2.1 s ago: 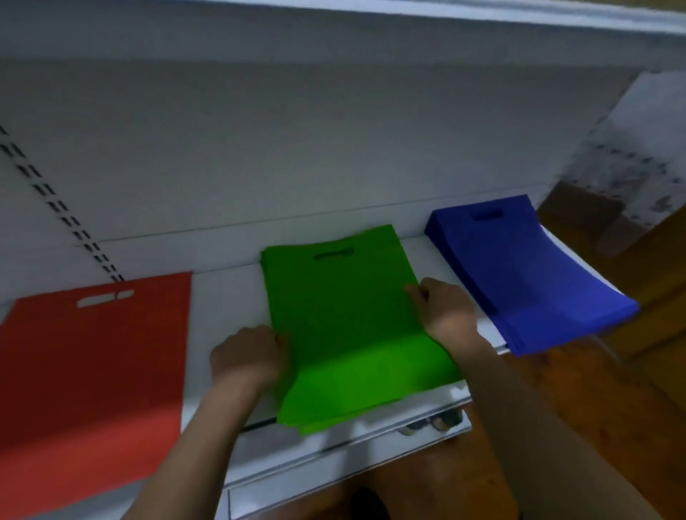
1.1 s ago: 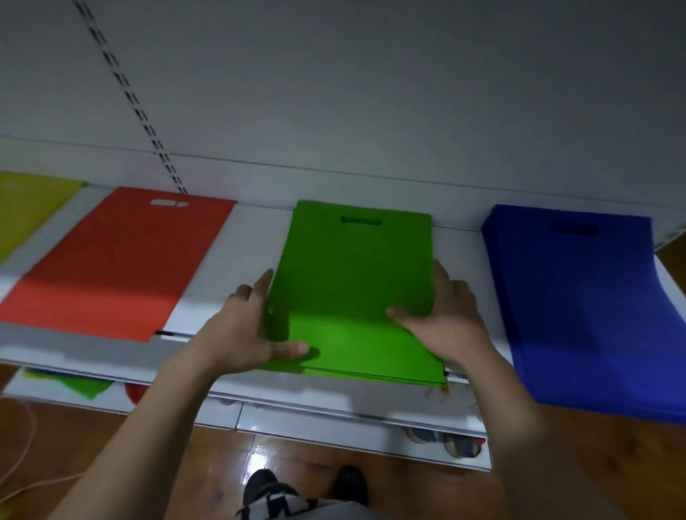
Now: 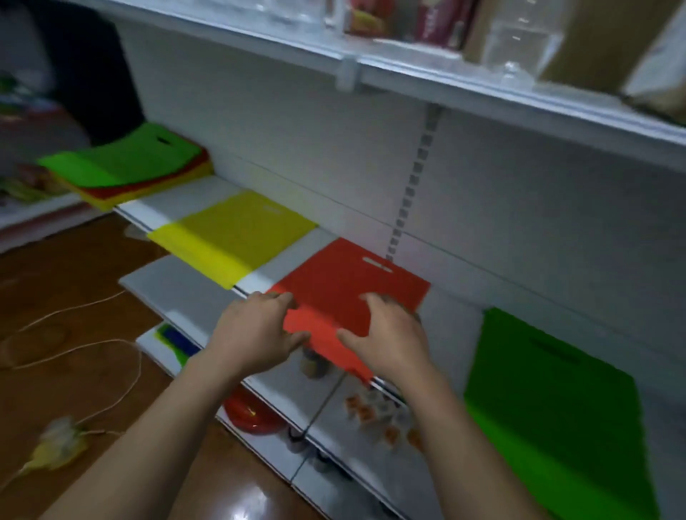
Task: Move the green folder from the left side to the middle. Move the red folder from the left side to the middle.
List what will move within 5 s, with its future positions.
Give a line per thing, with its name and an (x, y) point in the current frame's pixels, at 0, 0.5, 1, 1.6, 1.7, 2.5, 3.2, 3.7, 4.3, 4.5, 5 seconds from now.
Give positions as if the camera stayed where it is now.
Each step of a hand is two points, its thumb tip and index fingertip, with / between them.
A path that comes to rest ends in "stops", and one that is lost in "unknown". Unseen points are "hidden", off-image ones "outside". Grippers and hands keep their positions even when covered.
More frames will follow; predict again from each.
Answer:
green flat bag with cut-out handle: (123, 159) (123, 159) (123, 159) (123, 159) (123, 159) (121, 161) (125, 162) (163, 193) (204, 384) (215, 454) (428, 510)
left hand: (315, 330)/(300, 301) (51, 287)/(30, 270) (12, 227)/outside (55, 157)/(50, 156) (65, 155)/(60, 152) (98, 153)/(89, 147) (109, 144)/(105, 153) (145, 167)/(146, 172) (217, 300)/(222, 303) (240, 346)/(234, 343) (399, 386)/(372, 377)
right hand: (335, 329)/(359, 294) (144, 273)/(171, 249) (92, 215)/(114, 204) (134, 172)/(153, 184) (136, 167)/(159, 185) (143, 176)/(143, 183) (153, 176)/(149, 188) (190, 213)/(199, 234) (205, 515)/outside outside outside

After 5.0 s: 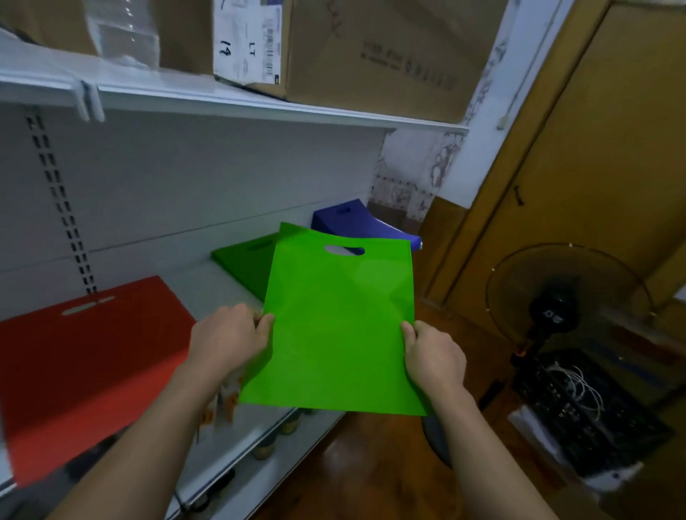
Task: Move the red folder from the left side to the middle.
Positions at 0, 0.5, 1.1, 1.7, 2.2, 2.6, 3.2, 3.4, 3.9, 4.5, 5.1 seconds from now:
green flat bag with cut-out handle: (338, 322) (319, 278) (301, 270) (302, 269) (295, 258) stops
left hand: (272, 310)/(249, 331) (273, 283)/(255, 300) (265, 284)/(252, 289) (256, 283)/(248, 297) (223, 297)/(219, 314) (35, 482)/outside unknown
right hand: (406, 319)/(410, 342) (364, 263)/(370, 273) (328, 254)/(332, 262) (319, 252)/(322, 257) (275, 248)/(276, 242) (119, 362)/(105, 345) outside unknown

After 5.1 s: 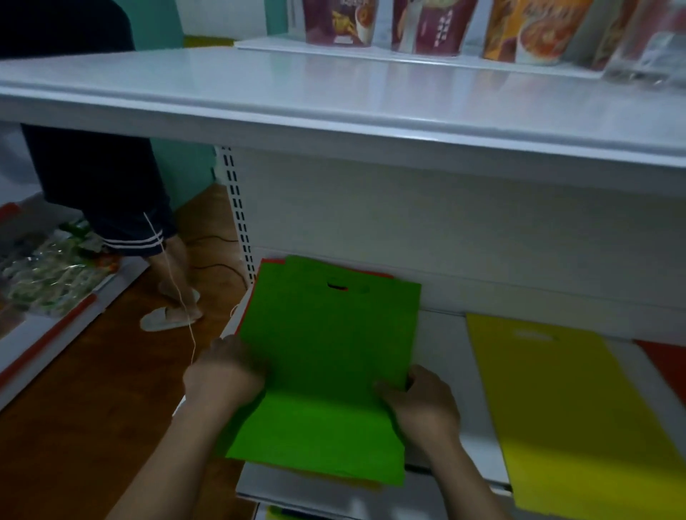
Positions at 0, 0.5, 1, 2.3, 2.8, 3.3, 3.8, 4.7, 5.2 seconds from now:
green flat bag with cut-out handle: (327, 370) (320, 367) (386, 356) outside outside outside outside outside outside
left hand: (268, 358)/(236, 353) (262, 356)/(241, 354) (331, 339)/(306, 353) outside outside outside outside outside outside
right hand: (374, 378)/(393, 388) (376, 375)/(391, 381) (479, 366)/(484, 385) unknown

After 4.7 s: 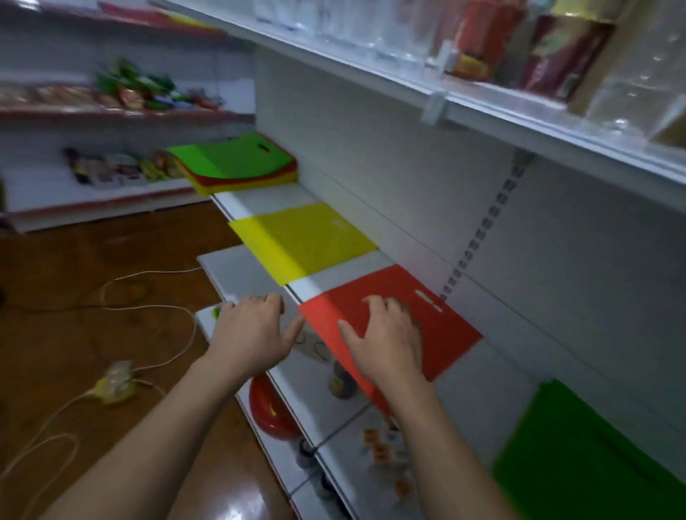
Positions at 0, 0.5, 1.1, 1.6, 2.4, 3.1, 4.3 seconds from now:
green flat bag with cut-out handle: (233, 157) (233, 157) (233, 157) (233, 157) (236, 171) (239, 166) (343, 420)
left hand: (305, 312)/(281, 307) (135, 232)/(120, 231) (152, 164)/(144, 168) (175, 148)/(166, 151) (207, 151)/(202, 144) (224, 141)/(216, 147) (361, 344)/(351, 346)
right hand: (342, 317)/(367, 298) (181, 236)/(208, 224) (192, 175)/(210, 181) (226, 164)/(244, 184) (245, 173)/(241, 184) (252, 169)/(244, 178) outside

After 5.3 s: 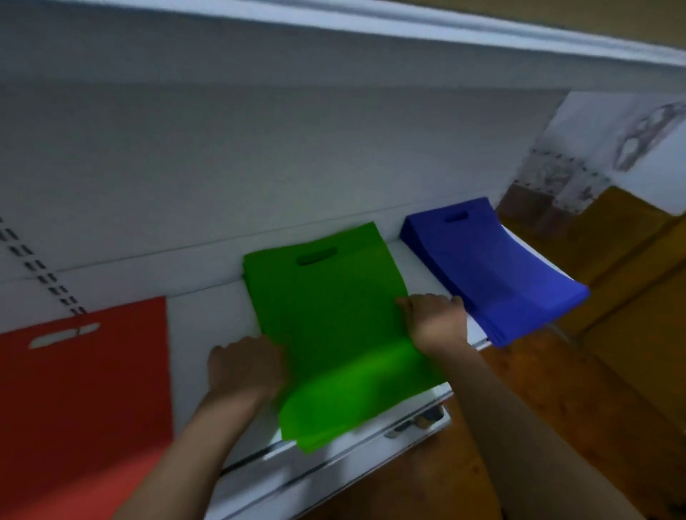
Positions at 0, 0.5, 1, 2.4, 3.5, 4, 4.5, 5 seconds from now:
green flat bag with cut-out handle: (338, 332) (336, 338) (331, 286) stops
left hand: (279, 348)/(264, 351) (298, 335)/(273, 349) (269, 345)/(238, 363) unknown
right hand: (405, 294)/(414, 315) (396, 295)/(404, 300) (338, 288)/(347, 268) unknown

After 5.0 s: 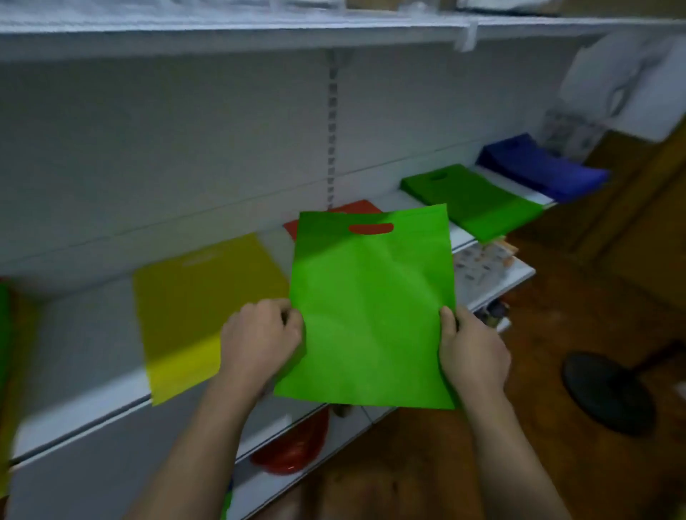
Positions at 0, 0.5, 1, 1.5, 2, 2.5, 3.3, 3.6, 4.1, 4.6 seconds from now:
green flat bag with cut-out handle: (370, 309) (544, 326) (561, 246) (510, 198) (480, 202) (478, 200) (471, 201) (471, 201) hidden hidden
left hand: (295, 307)/(286, 317) (466, 306)/(450, 311) (499, 238)/(489, 249) (470, 206)/(460, 216) (451, 208)/(442, 219) (452, 210)/(448, 220) (458, 233)/(440, 251) (426, 316)/(413, 336) (340, 431)/(328, 457) (35, 465)/(14, 495)
right hand: (447, 305)/(449, 316) (620, 349)/(626, 376) (617, 257)/(626, 277) (548, 192)/(557, 207) (496, 184)/(500, 191) (491, 183)/(496, 195) (464, 200)/(454, 191) (425, 265)/(406, 248) (343, 359)/(321, 343) (100, 405)/(92, 386)

